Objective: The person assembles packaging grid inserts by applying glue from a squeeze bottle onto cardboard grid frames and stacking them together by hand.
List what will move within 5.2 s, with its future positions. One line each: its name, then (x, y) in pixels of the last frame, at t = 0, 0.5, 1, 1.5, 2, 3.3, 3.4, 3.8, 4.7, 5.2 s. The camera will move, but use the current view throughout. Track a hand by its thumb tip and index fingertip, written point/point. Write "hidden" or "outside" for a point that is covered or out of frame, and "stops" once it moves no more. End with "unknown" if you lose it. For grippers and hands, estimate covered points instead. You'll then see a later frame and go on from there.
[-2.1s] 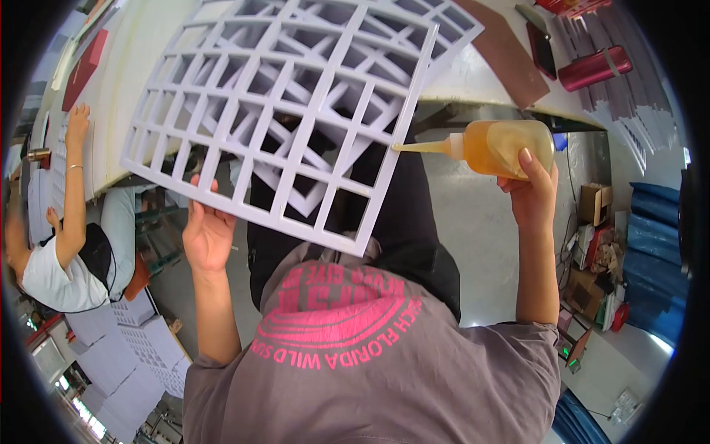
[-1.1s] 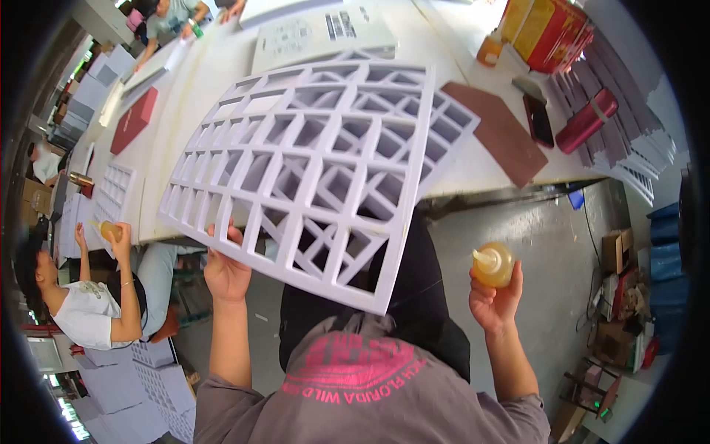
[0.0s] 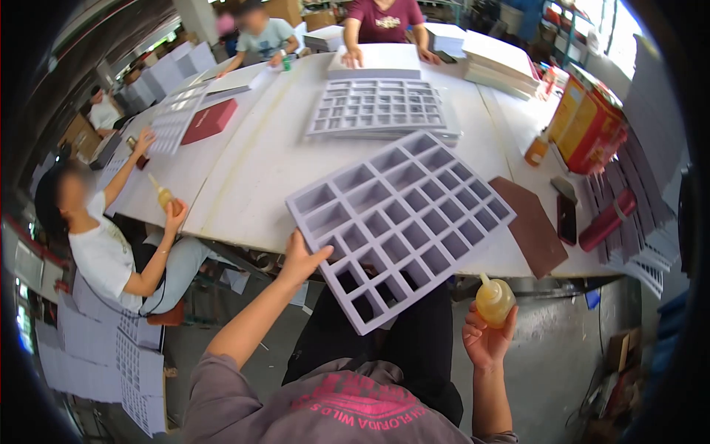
amber glue squeeze bottle: (494, 302) (514, 275) (476, 213) (466, 181) (461, 176) (380, 290) (367, 300) (421, 262) (507, 200) (493, 208)
white cardboard grid frame: (402, 220) (399, 243) (419, 277) (417, 272) (418, 274) (421, 268) (422, 266) (395, 246) (399, 257) (395, 258)
left hand: (326, 248)/(308, 223) (346, 288)/(343, 270) (366, 350)/(383, 339) (369, 349)/(386, 341) (368, 349)/(386, 344) (367, 353)/(384, 343) (367, 353)/(384, 342) (332, 321)/(353, 313) (352, 341)/(360, 338) (353, 342)/(361, 336)
right hand: (518, 307)/(487, 293) (535, 289)/(511, 265) (497, 213)/(489, 210) (476, 176)/(476, 177) (467, 174)/(477, 172) (383, 295)/(400, 273) (372, 308)/(388, 280) (448, 262)/(420, 246) (513, 199)/(520, 201) (499, 206)/(505, 207)

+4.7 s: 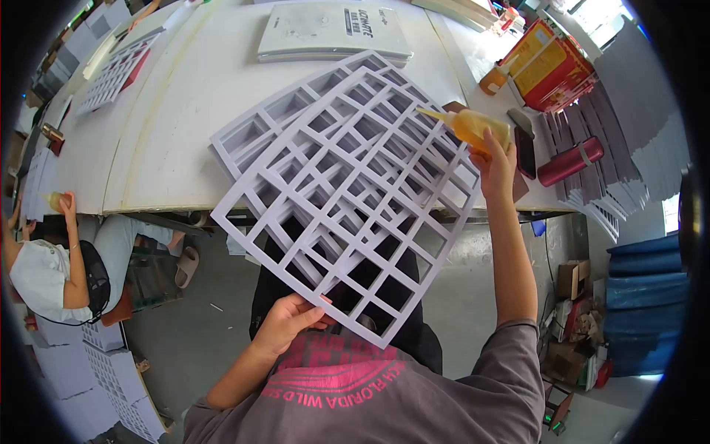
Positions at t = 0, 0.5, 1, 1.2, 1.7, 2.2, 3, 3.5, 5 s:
amber glue squeeze bottle: (479, 130) (464, 137) (414, 212) (419, 207) (360, 269) (507, 184) (476, 232) (393, 302) (438, 286)
white cardboard grid frame: (353, 194) (347, 195) (341, 194) (337, 195) (333, 197) (348, 180) (353, 191) (334, 197) (337, 191)
left hand: (320, 309)/(327, 301) (321, 309)/(327, 299) (322, 310)/(328, 298) (321, 311)/(328, 298) (320, 308)/(327, 296) (277, 275)/(290, 264) (296, 303)/(305, 282) (296, 312)/(306, 281) (256, 288)/(263, 257)
right hand: (489, 130)/(493, 132) (474, 136)/(477, 137) (424, 216)/(429, 201) (429, 211)/(437, 197) (370, 274)/(383, 246) (519, 187)/(516, 185) (488, 235)/(488, 228) (398, 313)/(417, 281) (448, 294)/(455, 276)

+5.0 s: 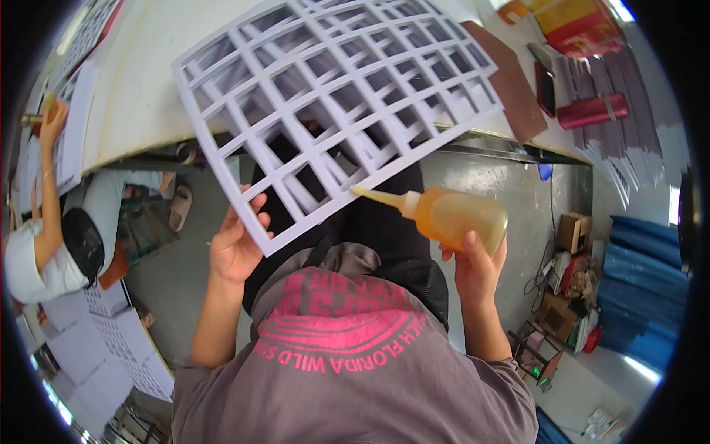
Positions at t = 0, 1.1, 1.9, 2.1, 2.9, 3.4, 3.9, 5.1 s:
amber glue squeeze bottle: (457, 219) (326, 3) (283, 51) (273, 116) outside (348, 45) (303, 180) (361, 190)
white cardboard grid frame: (333, 100) (312, 102) (295, 101) (292, 100) (295, 117) (284, 118) (281, 113) (291, 103)
left hand: (236, 222)/(245, 184) (206, 190)/(223, 173) (203, 206)/(216, 181) (204, 206)/(216, 182) (219, 215)/(222, 193) (214, 220)/(216, 194) (214, 220)/(210, 196) (229, 210)/(237, 189)
right hand: (470, 230)/(476, 208) outside (286, 39)/(302, 35) (272, 108)/(292, 91) outside (356, 35)/(369, 34) (319, 171)/(327, 144) (378, 191)/(383, 155)

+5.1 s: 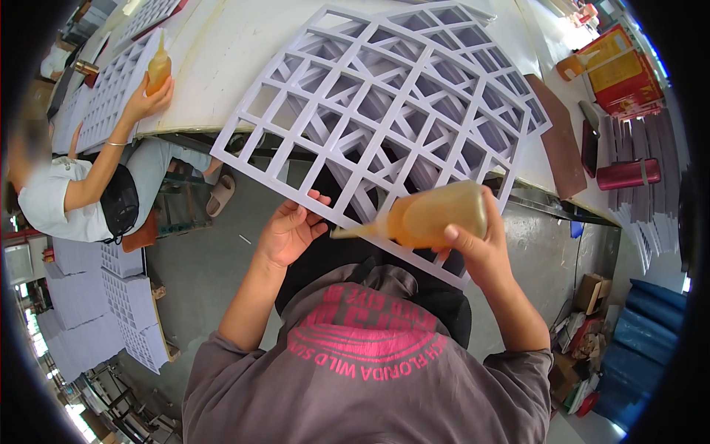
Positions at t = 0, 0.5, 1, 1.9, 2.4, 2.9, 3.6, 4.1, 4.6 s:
amber glue squeeze bottle: (435, 218) (545, 118) (516, 185) (575, 165) (550, 222) (487, 294) (523, 252) (526, 238) (556, 211)
white cardboard grid frame: (377, 124) (395, 123) (397, 123) (414, 119) (417, 127) (416, 141) (437, 87) outside outside
left hand: (298, 209)/(310, 191) (287, 193)/(296, 173) (299, 200)/(305, 174) (279, 186)/(290, 163) (279, 188)/(290, 165) (280, 186)/(291, 164) (259, 177)/(261, 152) outside (445, 58)/(432, 26)
right hand: (453, 221)/(456, 190) (558, 120)/(557, 121) (531, 190)/(529, 180) (587, 169)/(584, 168) (564, 228)/(560, 218) (501, 303)/(502, 277) (546, 258)/(523, 238) (542, 246)/(521, 229) (567, 222)/(540, 203)

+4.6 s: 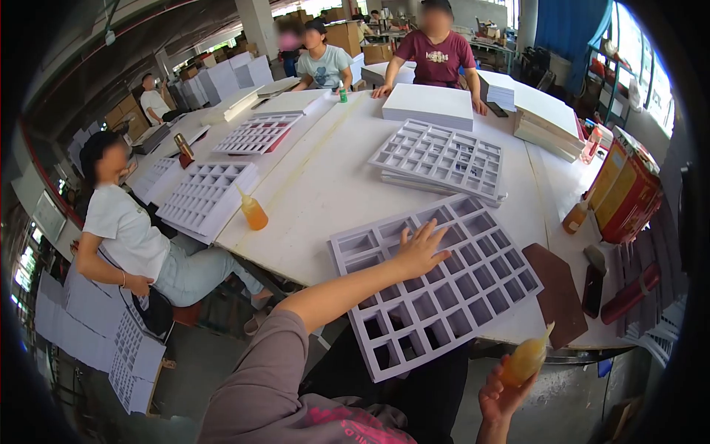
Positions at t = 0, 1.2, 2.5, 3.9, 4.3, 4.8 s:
amber glue squeeze bottle: (525, 361) (477, 261) stops
left hand: (447, 253)/(442, 225) (411, 247)/(403, 242) stops
right hand: (537, 367)/(508, 356) (495, 267)/(465, 266) stops

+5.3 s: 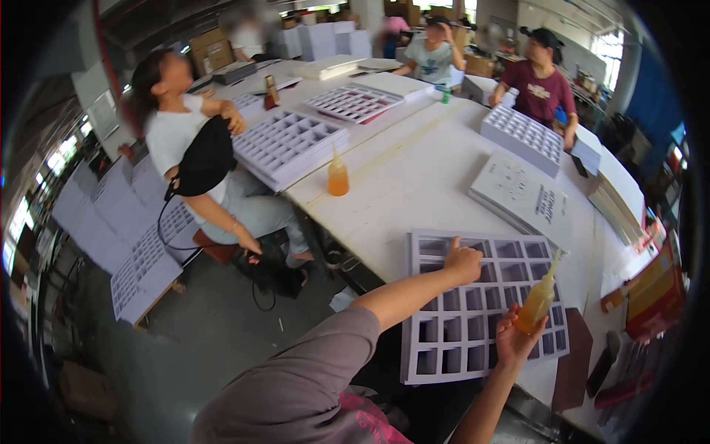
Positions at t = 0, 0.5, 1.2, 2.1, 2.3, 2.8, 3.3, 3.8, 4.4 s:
amber glue squeeze bottle: (536, 305) (532, 304) (535, 303) (512, 298) (511, 297) (511, 298) (519, 360) (502, 373) (493, 414)
brown sheet: (574, 361) (574, 361) (574, 361) (576, 354) (571, 363) (571, 361) (565, 370) (558, 342) (555, 374)
left hand: (478, 266)/(474, 263) (476, 266)/(473, 264) (478, 266)/(476, 260) (508, 315)/(509, 285) (512, 318)/(512, 289) (511, 319)/(513, 283) (519, 377)/(533, 343) (505, 390)/(516, 360) (505, 412)/(515, 409)
right hand: (547, 316)/(525, 305) (544, 315)/(523, 302) (547, 315)/(524, 303) (578, 359)/(586, 355) (576, 392)/(584, 402) (567, 394)/(573, 396) (592, 368)/(599, 355) (583, 372)/(582, 343) (566, 383)/(575, 364)

